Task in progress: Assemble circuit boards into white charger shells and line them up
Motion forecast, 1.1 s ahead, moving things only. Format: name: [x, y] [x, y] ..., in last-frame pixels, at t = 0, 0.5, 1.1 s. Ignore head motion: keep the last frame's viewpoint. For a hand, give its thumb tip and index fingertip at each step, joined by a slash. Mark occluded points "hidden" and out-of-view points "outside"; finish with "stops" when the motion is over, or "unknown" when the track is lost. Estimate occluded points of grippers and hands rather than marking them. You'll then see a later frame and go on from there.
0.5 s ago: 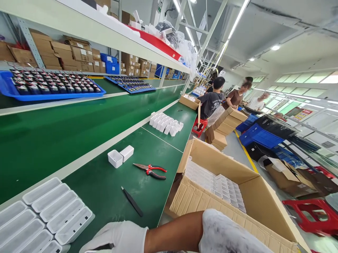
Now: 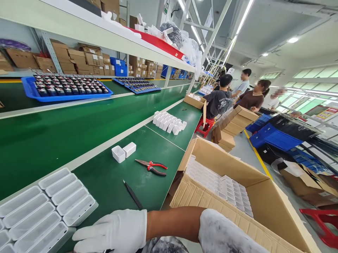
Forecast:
white charger shell: hidden [115, 198] [118, 181]
right hand: outside/[79, 249] [119, 191]/[109, 186] [120, 162]/[103, 173]

